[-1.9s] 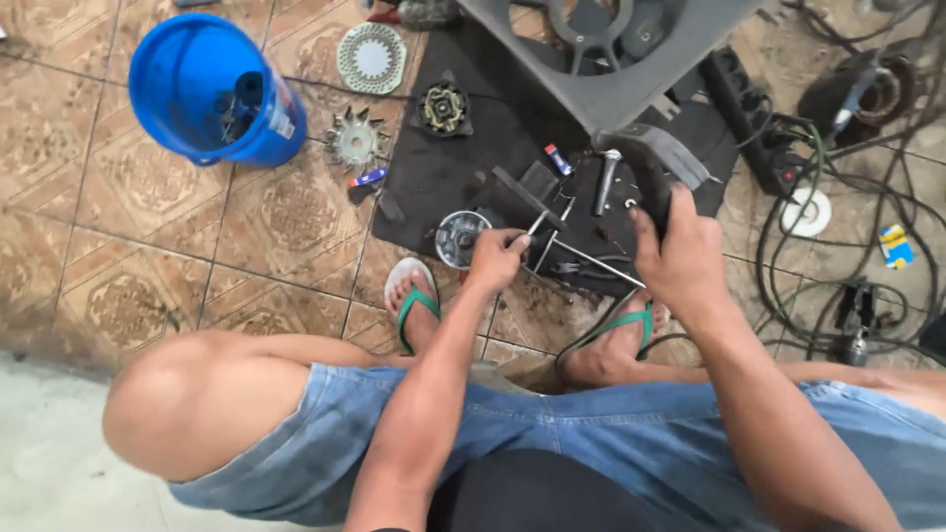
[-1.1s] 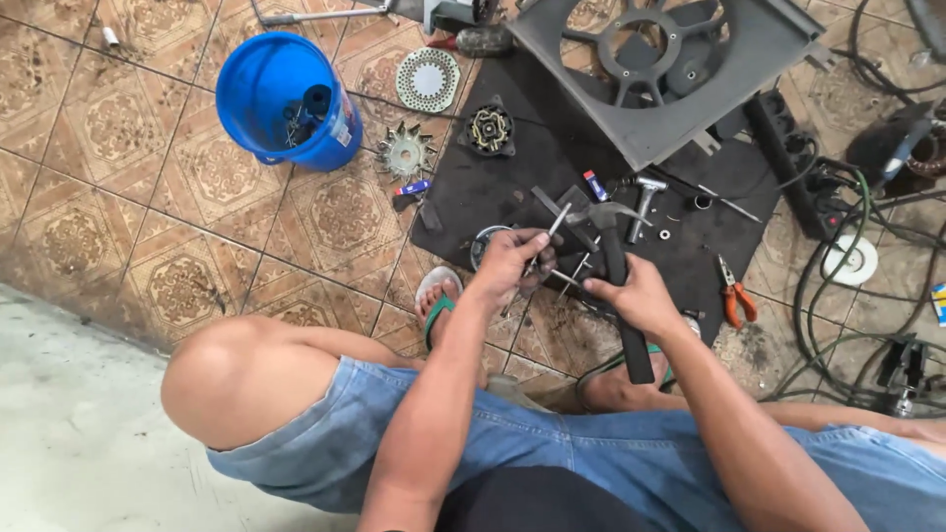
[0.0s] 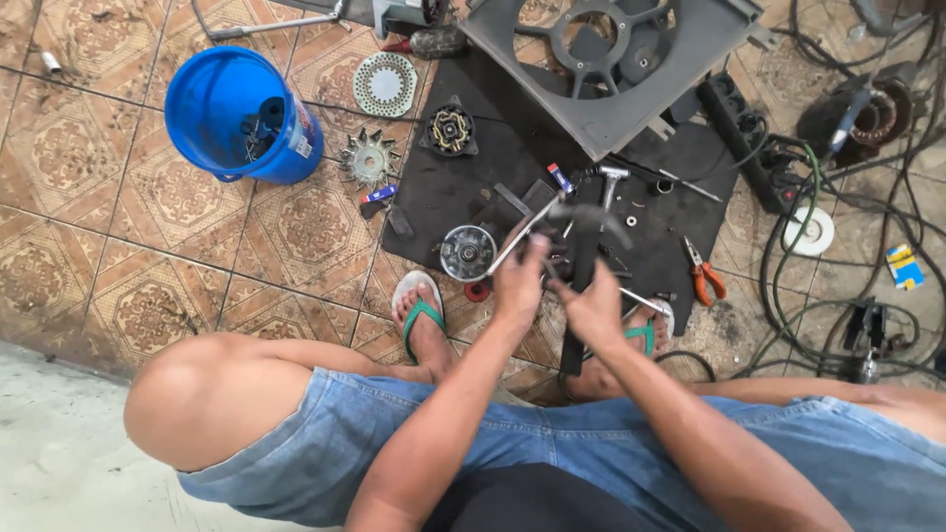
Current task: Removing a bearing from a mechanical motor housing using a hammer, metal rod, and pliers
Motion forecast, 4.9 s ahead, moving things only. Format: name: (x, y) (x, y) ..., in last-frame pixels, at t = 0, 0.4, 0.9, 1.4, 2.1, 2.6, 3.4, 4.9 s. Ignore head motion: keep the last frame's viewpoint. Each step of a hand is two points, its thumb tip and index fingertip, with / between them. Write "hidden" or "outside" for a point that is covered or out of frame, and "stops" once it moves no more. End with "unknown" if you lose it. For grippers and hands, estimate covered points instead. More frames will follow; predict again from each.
claw hammer with black handle: (582, 273) (607, 250) (581, 256) (585, 234) (618, 212) (587, 221) (532, 215) (492, 216)
steel T-handle wrench rod: (540, 254) (512, 279) (511, 284) (515, 287) (511, 282) (416, 201) (401, 280) (394, 284)
left hand: (549, 248)/(532, 222) (503, 238)/(510, 239) (495, 239)/(503, 249) (500, 239)/(506, 252) (494, 240)/(502, 253) (437, 195)/(448, 215) (459, 242)/(456, 236) (465, 253)/(465, 243)
right hand: (551, 288)/(569, 274) (589, 254)/(595, 259) (581, 277)/(594, 270) (576, 261)/(596, 262) (597, 244)/(615, 251) (560, 239)/(575, 241) (503, 243)/(519, 224) (491, 249)/(502, 233)

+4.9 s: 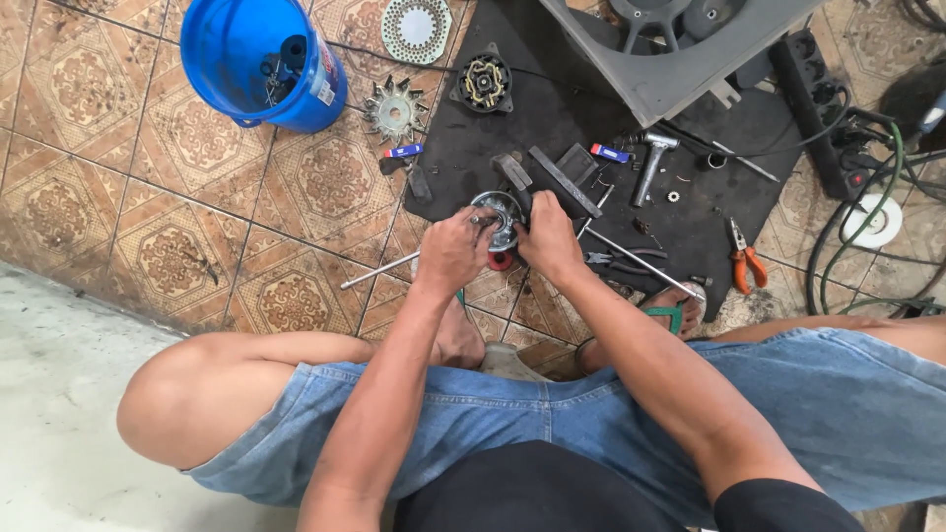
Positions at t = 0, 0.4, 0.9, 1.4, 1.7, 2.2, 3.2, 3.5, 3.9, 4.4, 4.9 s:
claw hammer with black handle: (523, 189) (523, 192) (555, 188) (684, 256) (561, 238) (561, 242) (744, 155) (559, 234) (569, 219) (670, 187) (610, 259)
steel T-handle wrench rod: (414, 257) (413, 258) (409, 237) (417, 232) (412, 223) (414, 229) (415, 227) (416, 233) (409, 231) (415, 224) (420, 252)
left hand: (491, 229)/(492, 218) (491, 231)/(494, 216) (490, 238)/(493, 228) (493, 239)/(496, 228) (490, 239)/(490, 240) (490, 236)/(483, 237) (497, 242)/(500, 238) (502, 237)/(501, 233) (500, 232)/(499, 236) (501, 237)/(497, 243) (489, 225)/(483, 229)
right hand: (519, 225)/(533, 209) (517, 226)/(533, 210) (560, 234)/(569, 213) (614, 282)/(627, 270) (590, 280)/(614, 259) (582, 268)/(595, 244) (747, 229)/(767, 220) (617, 260)/(632, 232) (628, 256)/(641, 206) (665, 246)/(682, 235) (618, 273)/(641, 264)

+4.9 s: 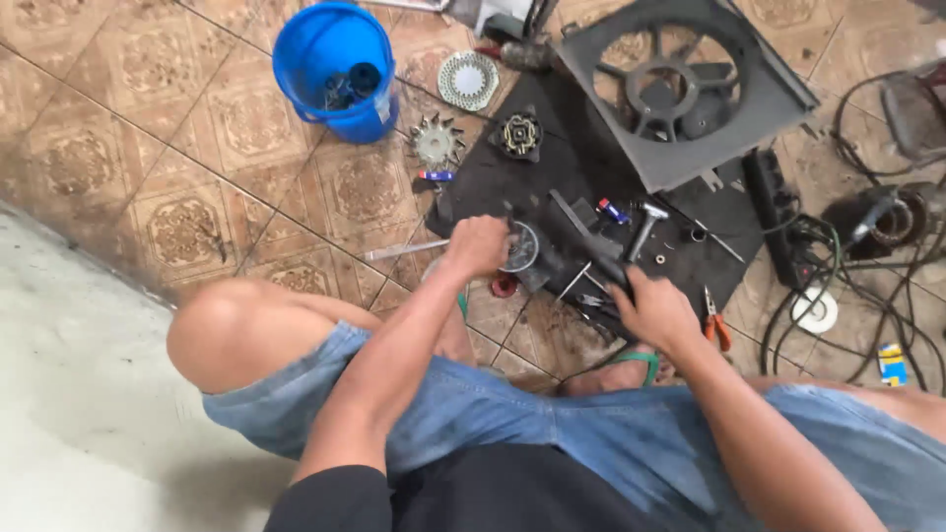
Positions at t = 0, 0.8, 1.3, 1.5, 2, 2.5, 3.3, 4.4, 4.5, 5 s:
claw hammer with black handle: (609, 266) (582, 295) (582, 295) (582, 295) (582, 295) (582, 295) (627, 289) (596, 265) (595, 297) (610, 315)
steel T-handle wrench rod: (432, 245) (540, 192) (540, 202) (538, 199) (542, 212) (520, 266) (549, 300) (541, 302) (543, 309) (541, 289)
round metal motor housing: (519, 245) (592, 235) (600, 249) (605, 248) (618, 262) (561, 224) (567, 252) (537, 234) (540, 246) (544, 226)
left hand: (500, 231)/(493, 235) (563, 213)/(568, 211) (568, 218)/(572, 215) (567, 216)/(573, 213) (577, 238)/(586, 233) (543, 261)/(558, 235) (562, 288)/(549, 275) (569, 295)/(564, 296) (557, 300)/(556, 298) (551, 300)/(543, 298)
right hand: (611, 284)/(630, 280) (583, 271)/(609, 193) (578, 289)/(614, 220) (575, 289)/(622, 222) (619, 315)/(618, 233) (583, 302)/(590, 256) (623, 288)/(638, 283) (622, 302)/(624, 275) (622, 301)/(623, 279) (614, 317)/(614, 290)

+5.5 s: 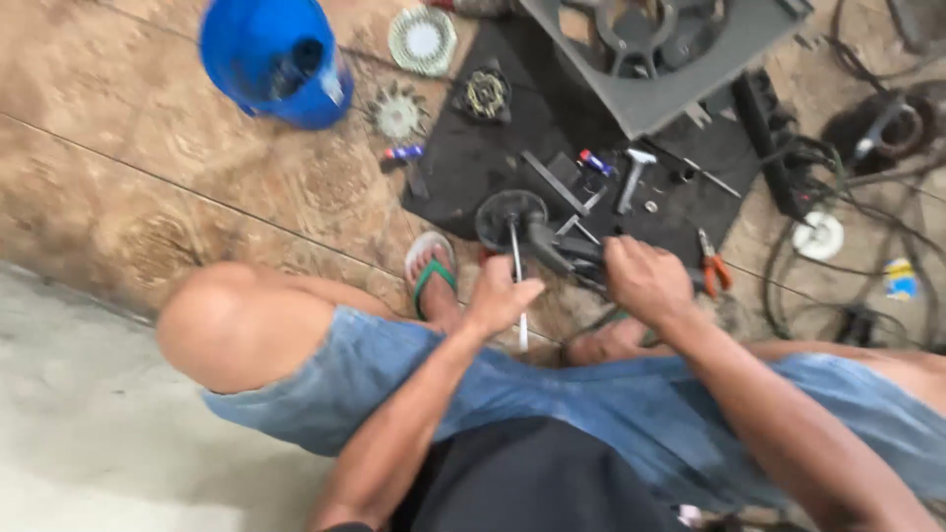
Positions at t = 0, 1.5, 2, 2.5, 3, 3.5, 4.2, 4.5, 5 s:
claw hammer with black handle: (588, 259) (840, 312) (585, 297) (596, 305) (592, 307) (595, 310) (586, 289) (668, 267) (639, 240)
steel T-handle wrench rod: (519, 284) (549, 332) (556, 341) (527, 325) (510, 296) (512, 301) (513, 315) (524, 299) (531, 290)
round metal motor housing: (511, 222) (532, 267) (527, 268) (521, 270) (517, 241) (522, 258) (523, 249) (535, 228) (373, 301)
left hand: (540, 312)/(534, 308) (516, 295)/(513, 287) (526, 312)/(528, 326) (520, 307)/(530, 315) (511, 296)/(516, 303) (508, 296)/(519, 303) (516, 292)/(518, 294) (525, 293)/(533, 297) (522, 298)/(535, 304)
right hand: (609, 288)/(619, 279) outside/(899, 357) (601, 319)/(605, 290) (610, 317)/(612, 288) (618, 311)/(617, 298) (613, 301)/(614, 286) (607, 295)/(599, 266) (636, 270)/(646, 261) (649, 265)/(674, 255)

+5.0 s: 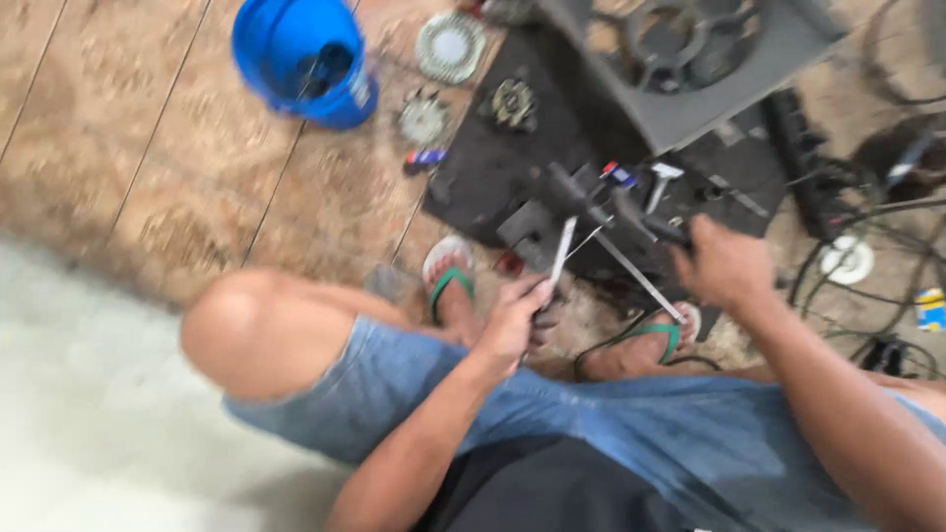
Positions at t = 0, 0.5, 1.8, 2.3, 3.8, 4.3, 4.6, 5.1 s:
claw hammer with black handle: (665, 232) (674, 259) stops
steel T-handle wrench rod: (553, 281) (533, 275) (651, 320) (633, 262) stops
round metal motor housing: (387, 284) (387, 284) (204, 227) (387, 161) (511, 248) (508, 239) stops
curved black magnet piece: hidden hidden hidden hidden hidden (553, 234) (556, 231) (575, 224)
left hand: (542, 288)/(555, 295) (538, 302)/(556, 301) (221, 215)/(191, 219) (332, 91)/(401, 119) (505, 190)/(509, 174) (458, 244)/(463, 226) (463, 240)/(466, 231) (420, 209)/(418, 206)
right hand: (675, 258)/(702, 250) (622, 295)/(622, 253) (619, 340)/(619, 323) (568, 272)/(568, 265) (532, 241)/(539, 224) (546, 228)/(545, 217) (549, 230)/(547, 220) (569, 222)/(565, 213)

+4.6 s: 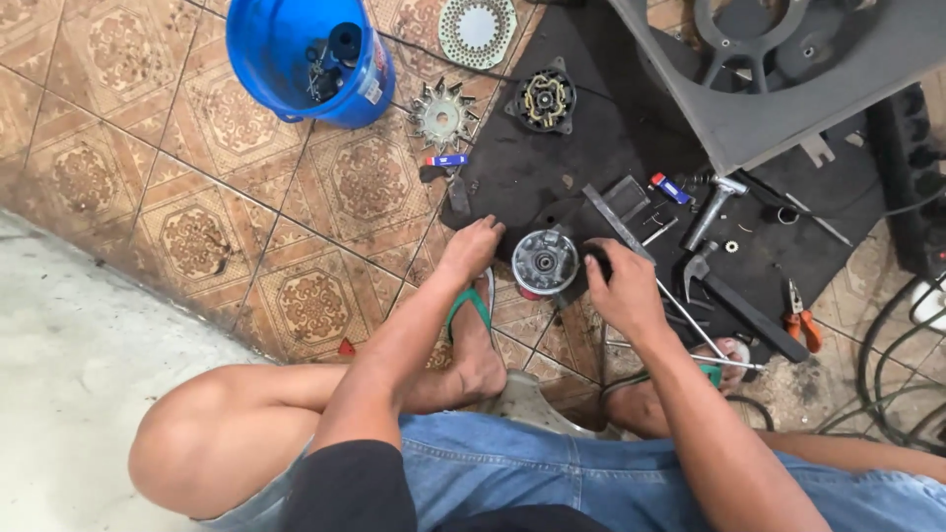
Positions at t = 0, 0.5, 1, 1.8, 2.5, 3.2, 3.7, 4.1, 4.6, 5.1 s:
curved black magnet piece: (597, 262) (621, 258) (711, 232) (740, 210) (546, 243) (567, 235) (574, 246) (563, 243) (543, 253) (545, 254)
left hand: (494, 240)/(498, 229) (448, 203)/(446, 199) (547, 188)/(546, 165) (554, 151)/(553, 146) (531, 233)/(529, 232) (466, 237)/(470, 231) (439, 207)/(433, 205) (478, 216)/(464, 200) (528, 257)/(529, 247) (533, 256)/(537, 247)
right hand: (588, 261)/(588, 247) (613, 255)/(610, 243) (700, 229)/(698, 220) (718, 211)/(715, 194) (538, 256)/(534, 235) (556, 242)/(555, 229) (559, 251)/(557, 240) (553, 253)/(553, 236) (544, 259)/(545, 251) (549, 255)/(550, 249)

